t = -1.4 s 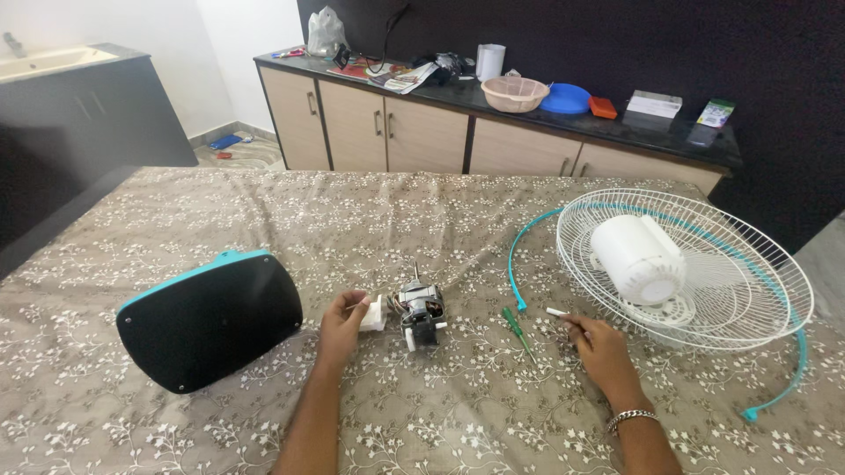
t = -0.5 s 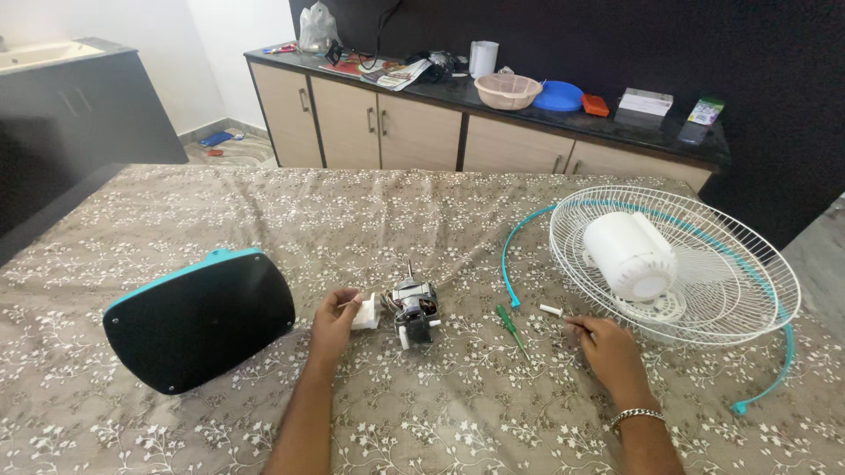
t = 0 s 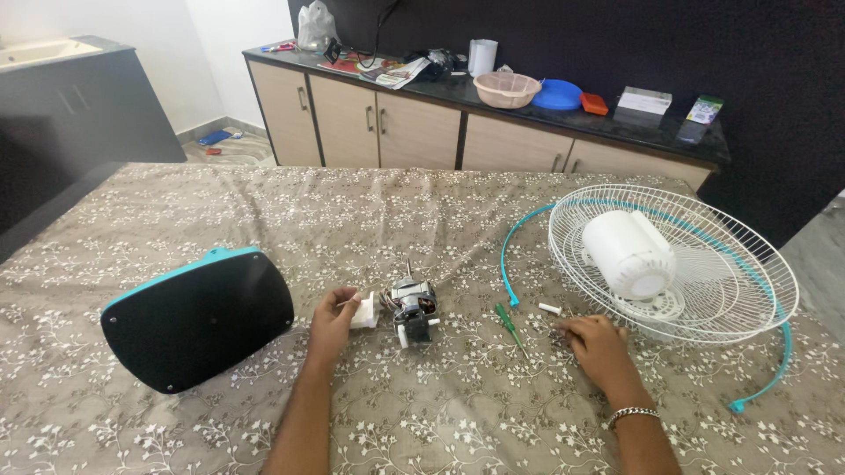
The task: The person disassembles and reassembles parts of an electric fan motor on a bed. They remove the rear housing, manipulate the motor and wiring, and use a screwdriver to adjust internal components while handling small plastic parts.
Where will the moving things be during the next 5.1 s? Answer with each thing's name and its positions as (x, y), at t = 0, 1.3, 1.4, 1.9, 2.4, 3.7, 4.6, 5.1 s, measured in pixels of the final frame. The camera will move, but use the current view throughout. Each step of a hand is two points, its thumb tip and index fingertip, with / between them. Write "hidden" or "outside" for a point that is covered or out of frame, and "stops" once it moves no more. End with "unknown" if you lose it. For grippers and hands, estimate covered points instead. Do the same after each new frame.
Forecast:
right hand: (569, 338)/(557, 329) (549, 335)/(552, 332) (573, 317)/(573, 318) (594, 324)/(583, 312) (595, 332)/(591, 323) (554, 332)/(554, 325) (545, 334)/(554, 328) (544, 336)/(553, 333)

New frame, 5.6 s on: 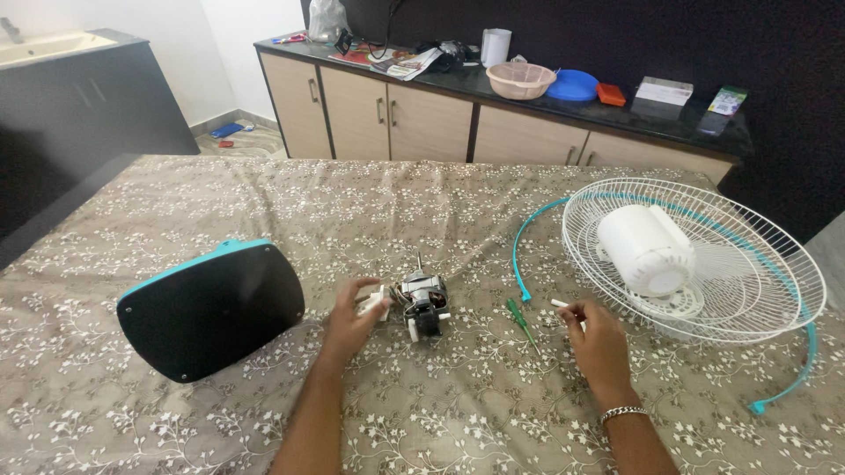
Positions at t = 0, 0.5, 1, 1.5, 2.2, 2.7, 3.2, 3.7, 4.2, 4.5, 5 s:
white plastic motor bracket: (375, 305) (380, 319) (383, 331) hidden hidden (384, 321) (379, 314) (373, 306) (367, 298) (373, 293) (373, 293)
small black link strip: (581, 323) (534, 340) (530, 343) (482, 326) (461, 329) (461, 327) (475, 321) (475, 320) (457, 327) stops
left hand: (387, 305)/(376, 285) (408, 336)/(398, 294) (391, 305)/(387, 296) (420, 333)/(411, 300) (421, 344)/(413, 292) (417, 338)/(407, 289) (437, 363)/(418, 287) (421, 357)/(404, 288) (406, 347)/(400, 319) stops
right hand: (560, 315)/(566, 315) (512, 342)/(514, 335) (508, 342)/(508, 330) (466, 324)/(459, 314) (445, 326)/(442, 321) (446, 327)/(443, 321) (459, 314)/(455, 312) (459, 310)/(459, 314) (441, 324)/(442, 319) stops

